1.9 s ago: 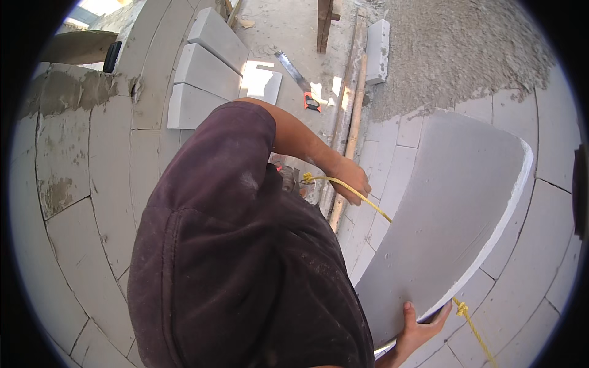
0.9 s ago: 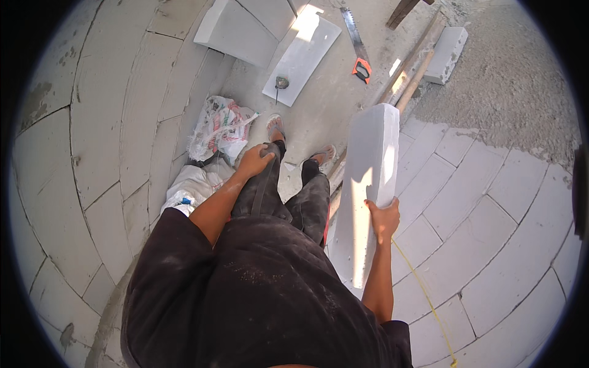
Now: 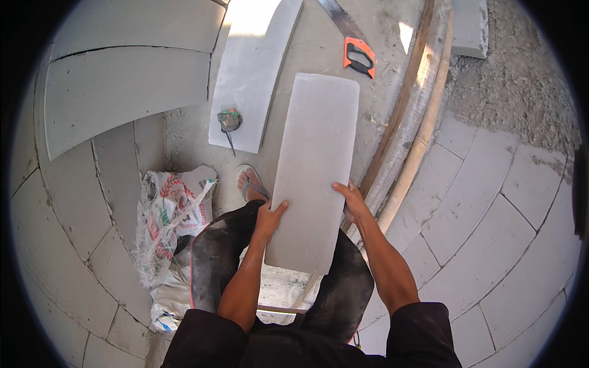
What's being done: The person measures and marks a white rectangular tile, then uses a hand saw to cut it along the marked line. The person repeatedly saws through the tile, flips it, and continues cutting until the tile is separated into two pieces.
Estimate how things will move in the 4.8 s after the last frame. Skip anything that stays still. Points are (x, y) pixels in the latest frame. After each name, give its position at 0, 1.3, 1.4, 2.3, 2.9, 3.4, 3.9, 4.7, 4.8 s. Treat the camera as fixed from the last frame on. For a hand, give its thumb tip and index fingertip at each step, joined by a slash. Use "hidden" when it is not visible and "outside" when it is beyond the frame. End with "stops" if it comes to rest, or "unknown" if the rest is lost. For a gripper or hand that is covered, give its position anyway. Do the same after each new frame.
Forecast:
white rectangular block: (313, 170) (332, 85) (334, 88) (346, 85) stops
white rectangular block: (248, 64) (248, 64) (248, 64) (257, 69) (261, 75) (259, 87) (303, 92) (304, 93) (308, 96)
left hand: (287, 199)/(284, 201) (323, 108)/(297, 109) (327, 85)/(298, 80) (241, 93)/(229, 95) (236, 98)/(235, 89) (235, 109)/(230, 100) (273, 116)/(265, 97) (269, 107)/(265, 93) (271, 105)/(268, 93)
right hand: (332, 182)/(335, 174) (357, 93)/(370, 93) (358, 87)/(379, 82) (259, 99)/(292, 94) (277, 85)/(293, 78) (274, 94)/(293, 86) (318, 116)/(338, 105) (329, 102)/(336, 103) (337, 100)/(344, 103)

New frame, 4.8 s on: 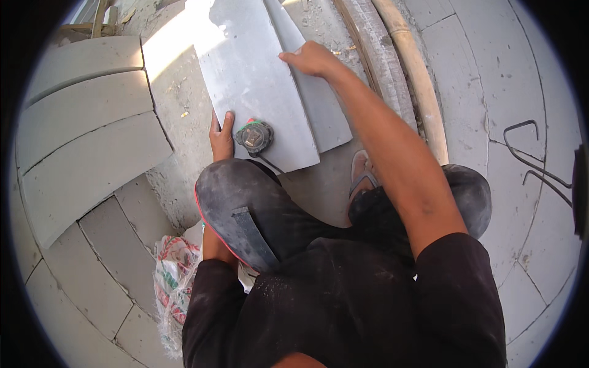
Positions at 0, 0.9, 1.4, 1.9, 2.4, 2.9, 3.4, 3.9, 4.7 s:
white rectangular block: (256, 78) (257, 97) (255, 93) (246, 78) (243, 64) (240, 67) (241, 60) (242, 55) (236, 66)
left hand: (223, 110)/(222, 105) (220, 102)/(223, 103) (228, 104)/(226, 102) (221, 99)/(221, 96) (218, 98)/(219, 94) (218, 96)/(220, 92) (217, 91)/(218, 88) (214, 89)/(214, 85) (209, 99)/(229, 99)
right hand: (282, 57)/(299, 59) (338, 155)/(327, 133) (324, 186)/(316, 139) (318, 180)/(313, 134) (284, 135)/(294, 85) unknown

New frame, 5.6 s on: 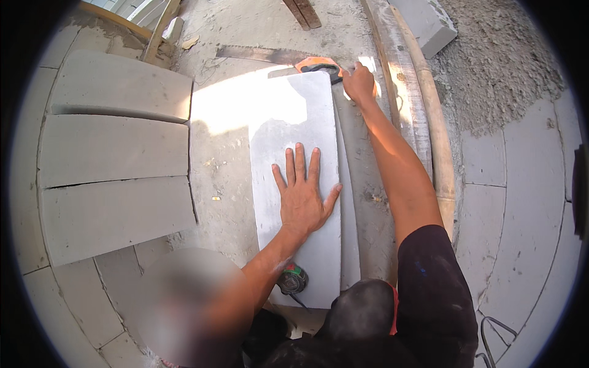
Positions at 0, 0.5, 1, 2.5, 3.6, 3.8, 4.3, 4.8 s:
hand saw with orange handle: (281, 58) (288, 49) hidden (357, 266) (347, 328) (349, 320) (345, 293) (349, 273)
right hand: (341, 70)/(350, 67) (346, 53)/(351, 46) (397, 60)/(406, 58) (332, 316)/(344, 304) (342, 360)/(343, 359) (346, 351)/(347, 349) (345, 324)/(347, 319) (348, 298)/(353, 284)

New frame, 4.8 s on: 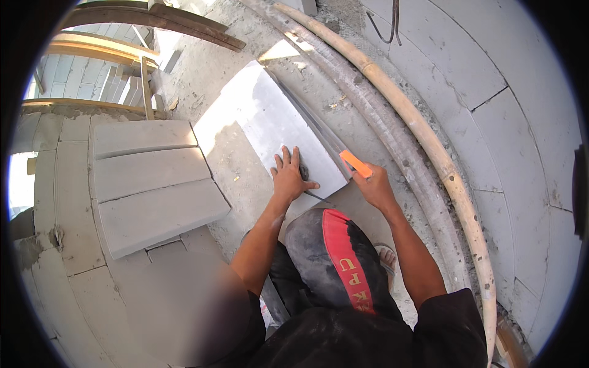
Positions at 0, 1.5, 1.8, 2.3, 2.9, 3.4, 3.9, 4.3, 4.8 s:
white rectangular block: (283, 133) (283, 133) (283, 133) (283, 133) (283, 133) (283, 133) (283, 133) (283, 133) (301, 130)
hand saw with orange handle: (322, 133) (378, 217) (334, 150) (380, 218) (439, 132) (413, 117) (413, 117) (390, 126) (390, 126)
round tape measure: (304, 172) (304, 172) (304, 172) (304, 172) (287, 177) (274, 180) (270, 237) (267, 248) (267, 248)
left hand: (316, 189)/(294, 147) (318, 186)/(295, 144) (317, 187)/(294, 145) (318, 187)/(295, 146) (329, 178)/(304, 140) (296, 183)/(275, 170) (277, 228)/(261, 231) (278, 181)/(268, 184) (306, 176)/(307, 184)
right hand: (350, 168)/(350, 159) (408, 276)/(411, 277) (368, 200)/(371, 202) (409, 279)/(411, 279) (443, 215)/(450, 216) (422, 220)/(434, 205) (433, 209)/(438, 195) (309, 106)/(320, 92) (336, 150)/(349, 149)

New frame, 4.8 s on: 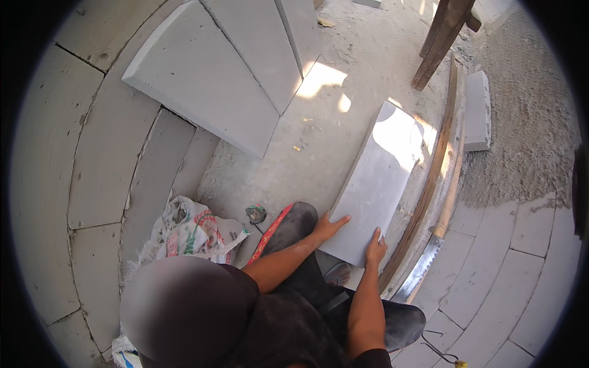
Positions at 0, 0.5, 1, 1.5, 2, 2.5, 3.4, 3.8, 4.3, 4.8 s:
white rectangular block: (387, 234) (387, 234) (387, 234) (387, 234) (387, 234) (387, 234) (387, 234) (372, 191) (374, 189) (376, 188)
white rectangular block: (375, 184) (380, 185) (317, 216) (349, 143) (285, 54) (280, 60) (236, 64) (242, 68) (251, 66) (251, 66)
left hand: (348, 218)/(332, 212) (346, 211)/(336, 207) (292, 243)/(297, 240) (302, 212)/(258, 151) (283, 47)/(260, 19) (255, 27)/(234, 5) (191, 13)/(160, 6) (209, 32)/(176, 15) (342, 236)/(323, 228) (353, 196)/(335, 190)
right hand: (377, 228)/(377, 232) (388, 224)/(384, 224) (355, 228)/(352, 230) (429, 92)/(403, 101) (298, 60)/(326, 65) (454, 286)/(469, 270) (364, 263)/(371, 258) (356, 258)/(366, 254) (357, 258)/(365, 253) (376, 231)/(385, 227)

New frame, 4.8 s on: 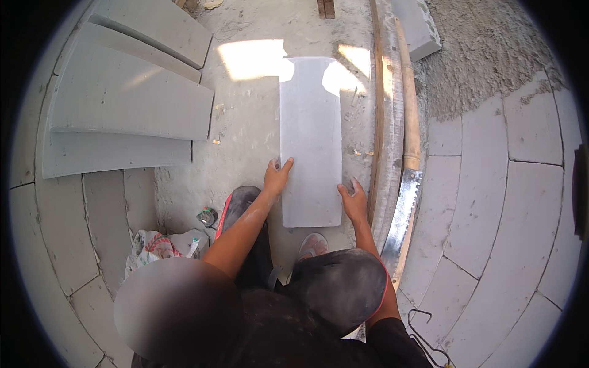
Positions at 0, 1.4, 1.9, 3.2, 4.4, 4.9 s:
white rectangular block: (311, 140) (256, 52) (276, 66) (244, 107) (289, 104) (298, 95)
hand saw with orange handle: (403, 219) (403, 219) (403, 219) (393, 237) outside (403, 359)
left hand: (293, 158)/(278, 159) (253, 131)/(241, 107) (235, 118)/(128, 14) (206, 122)/(168, 25) (318, 124)/(324, 11) (347, 114)/(356, 4)
right hand: (339, 185)/(351, 177) (320, 125)/(332, 84) (335, 148)/(347, 108) (362, 285)/(366, 280) (346, 365)/(360, 340) (360, 347)/(371, 323)

